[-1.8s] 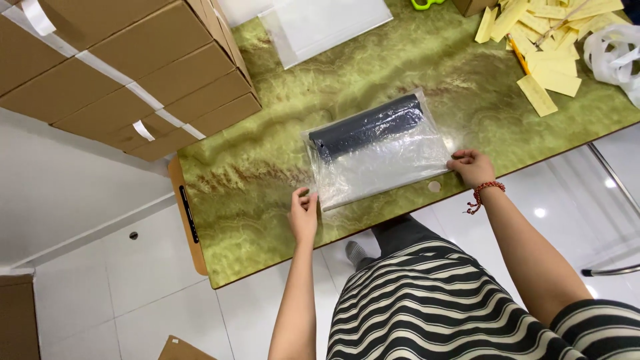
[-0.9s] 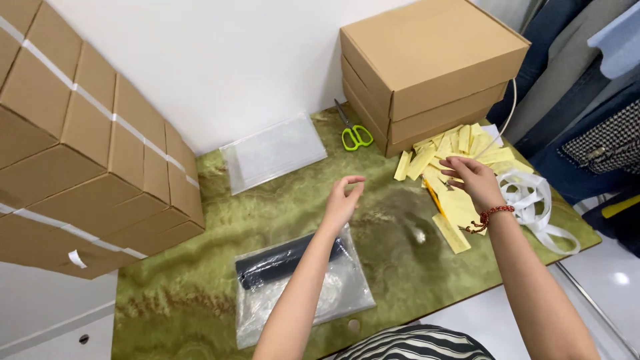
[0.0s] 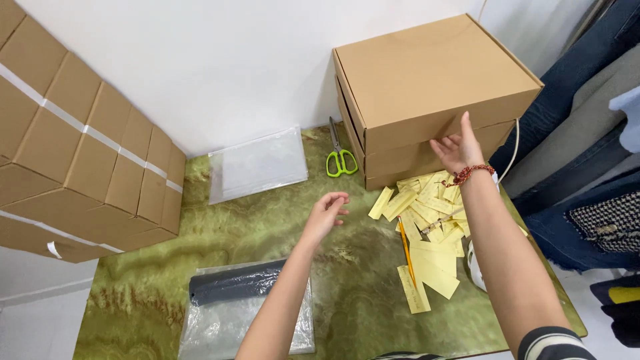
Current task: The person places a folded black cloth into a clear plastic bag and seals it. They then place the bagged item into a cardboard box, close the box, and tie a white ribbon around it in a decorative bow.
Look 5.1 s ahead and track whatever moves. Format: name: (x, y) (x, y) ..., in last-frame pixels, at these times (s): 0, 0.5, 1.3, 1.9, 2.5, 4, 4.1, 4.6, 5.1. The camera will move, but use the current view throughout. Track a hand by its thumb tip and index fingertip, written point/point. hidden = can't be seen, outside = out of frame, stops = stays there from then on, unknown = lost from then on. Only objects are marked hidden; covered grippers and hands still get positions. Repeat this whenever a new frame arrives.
clear plastic bag with black cloth: (247, 308) (247, 308) (247, 308) (247, 308) (247, 308) (247, 308) (247, 308) (255, 310) (265, 308)
brown cardboard box: (434, 80) (441, 84) (311, 143) (274, 210) (288, 214) (290, 178) (289, 177) (292, 181) (292, 181)
left hand: (343, 199)/(347, 195) (331, 201)/(336, 197) (192, 248)/(198, 220) (158, 267)/(175, 253) (167, 250)/(188, 245) (192, 262)/(187, 250) (189, 272)/(181, 260) (204, 301)/(183, 287) (205, 343)/(182, 321)
right hand: (467, 110)/(451, 137) (459, 108)/(471, 136) (320, 202)/(337, 207) (250, 265)/(276, 271) (251, 264)/(263, 265) (235, 100)/(237, 101) (242, 116)/(246, 117) (297, 271)/(304, 258) (309, 329)/(322, 335)

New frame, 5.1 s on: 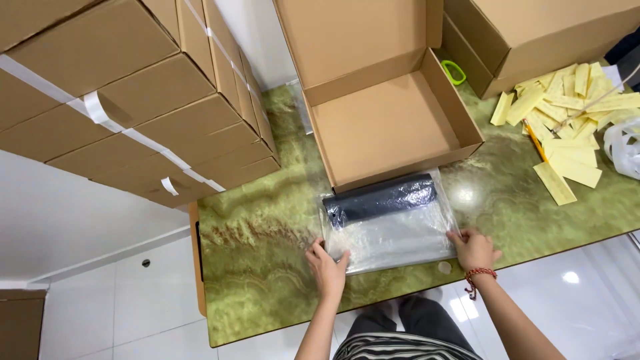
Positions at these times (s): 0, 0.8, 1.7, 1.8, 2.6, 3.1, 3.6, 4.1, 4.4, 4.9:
clear plastic bag with black cloth: (388, 222) (418, 237) (424, 238) (422, 239) (419, 188) (394, 138) (389, 144) stops
brown cardboard box: (382, 110) (382, 110) (382, 110) (382, 110) (382, 110) (382, 110) (382, 110) (376, 93) stops
left hand: (349, 254)/(321, 238) (386, 259)/(350, 246) (386, 227)/(367, 225) (383, 231)/(364, 227) (361, 170)/(346, 165) (342, 112)/(331, 121) (340, 119)/(328, 127) (327, 149)/(316, 133) (326, 164)/(324, 165) (322, 165)/(318, 165)
right hand: (447, 231)/(457, 236) (495, 262)/(499, 245) (468, 203)/(477, 207) (467, 205)/(474, 208) (471, 149)/(482, 144) (418, 89)/(428, 83) (408, 94)/(415, 91) (429, 3)/outside (428, 1)/outside (461, 35)/(460, 26)

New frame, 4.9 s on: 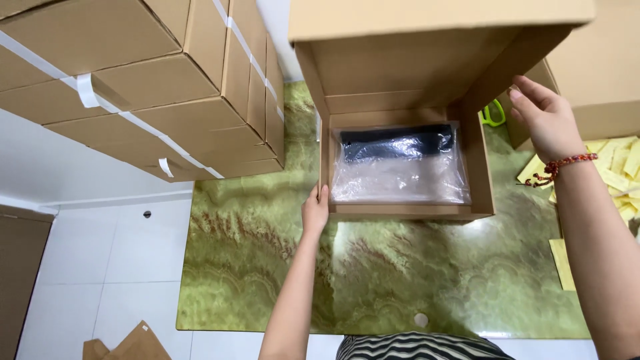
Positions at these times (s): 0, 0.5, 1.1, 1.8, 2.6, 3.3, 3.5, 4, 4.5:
brown cardboard box: (405, 122) (416, 155) (415, 169) (405, 176) (399, 177) (423, 151) (432, 163) (485, 175) (476, 187)
left hand: (325, 187)/(322, 182) (295, 183)/(301, 171) (313, 199)/(315, 199) (330, 210)/(316, 213) (323, 177)/(315, 177) (299, 139)/(316, 139) (285, 131)/(307, 134) (304, 143)/(314, 128) (305, 148)/(333, 137)
right hand: (513, 93)/(516, 78) (527, 181)/(520, 179) (511, 241)/(533, 208) (464, 278)/(497, 232) (480, 181)/(479, 183) (558, 148)/(532, 130) (623, 147)/(562, 127) outside outside

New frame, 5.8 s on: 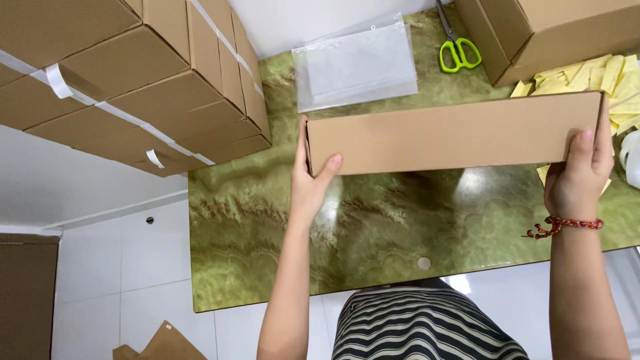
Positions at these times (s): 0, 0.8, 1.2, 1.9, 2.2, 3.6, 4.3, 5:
brown cardboard box: (452, 135) (418, 148) (418, 159) (436, 171) (452, 198) stops
white ribbon: (631, 158) (631, 158) (631, 158) (631, 158) outside (469, 299) (441, 346) (453, 356)
left hand: (342, 157)/(298, 119) (350, 203)/(331, 193) (351, 212)/(330, 202) (381, 239)/(351, 227) (463, 242)/(448, 224) (472, 351)/(471, 339) outside outside
right hand: (586, 130)/(603, 100) (499, 194)/(509, 196) (497, 209)/(508, 210) (548, 223)/(555, 205) (637, 197)/(629, 195) (619, 340)/(597, 329) outside outside

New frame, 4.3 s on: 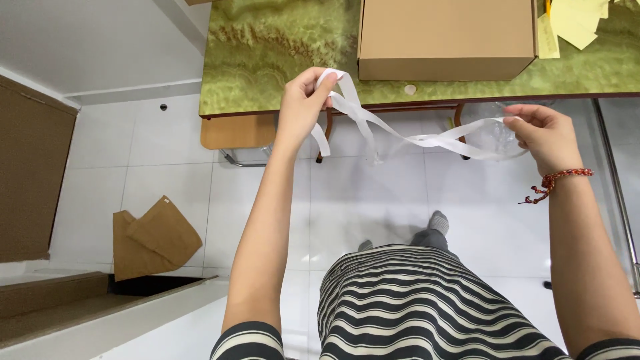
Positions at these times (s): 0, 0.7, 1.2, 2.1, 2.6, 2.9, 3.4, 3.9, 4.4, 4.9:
brown cardboard box: (447, 32) (447, 32) (447, 32) (447, 32) (447, 32) (447, 32) (447, 32) (447, 32) (447, 32) (446, 15)
white ribbon: (405, 138) (412, 119) (401, 94) (438, 110) (430, 114) (441, 102) (469, 63) (452, 45) (446, 28) (442, 27)
left hand: (333, 75)/(339, 82) (405, 117)/(414, 79) (335, 77)/(355, 65) (432, 104)/(440, 93) (405, 112)/(393, 126) (374, 111)/(368, 118) (371, 53)/(360, 64) (376, 37)/(366, 48) (366, 18)/(363, 27) (357, 8)/(357, 18)
right hand: (506, 120)/(505, 113) (408, 114)/(395, 96) (464, 117)/(466, 126) (429, 93)/(435, 109) (453, 102)/(464, 118) (506, 81)/(519, 94) (581, 44)/(585, 54) (547, 16)/(551, 27) (540, 1)/(539, 12) (536, 6)/(529, 17)

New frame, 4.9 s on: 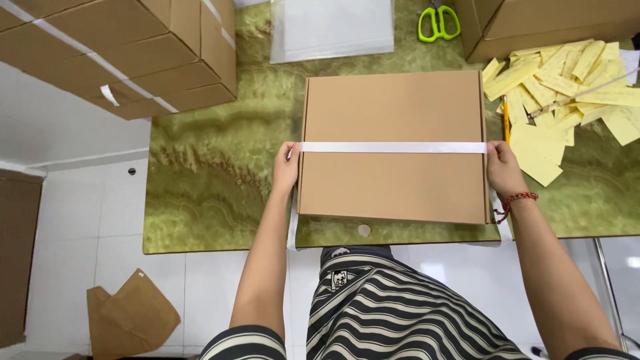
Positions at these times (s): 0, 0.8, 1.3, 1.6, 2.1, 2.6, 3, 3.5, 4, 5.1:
brown cardboard box: (394, 147) (393, 154) (410, 159) (404, 114) (389, 109) (388, 102) (388, 92) stops
white ribbon: (394, 147) (393, 153) (389, 120) (279, 208) (277, 205) (279, 203) (285, 201) (306, 183) (374, 166) (371, 163)
left hand: (297, 143)/(299, 151) (299, 159)/(303, 167) (277, 147)/(287, 145) (271, 154)/(275, 143) (261, 148)/(263, 160) (259, 144)/(263, 158) (259, 144)/(264, 150) (292, 170)/(296, 165) (343, 167)/(342, 165) (379, 160)/(377, 160)
right hand: (488, 143)/(482, 150) (484, 147)/(478, 154) (481, 153)/(475, 137) (489, 136)/(494, 117) (482, 118)/(481, 106) (479, 109)/(477, 101) (479, 104)/(486, 102) (440, 153)/(431, 151) (371, 165)/(372, 170) (362, 164)/(364, 171)

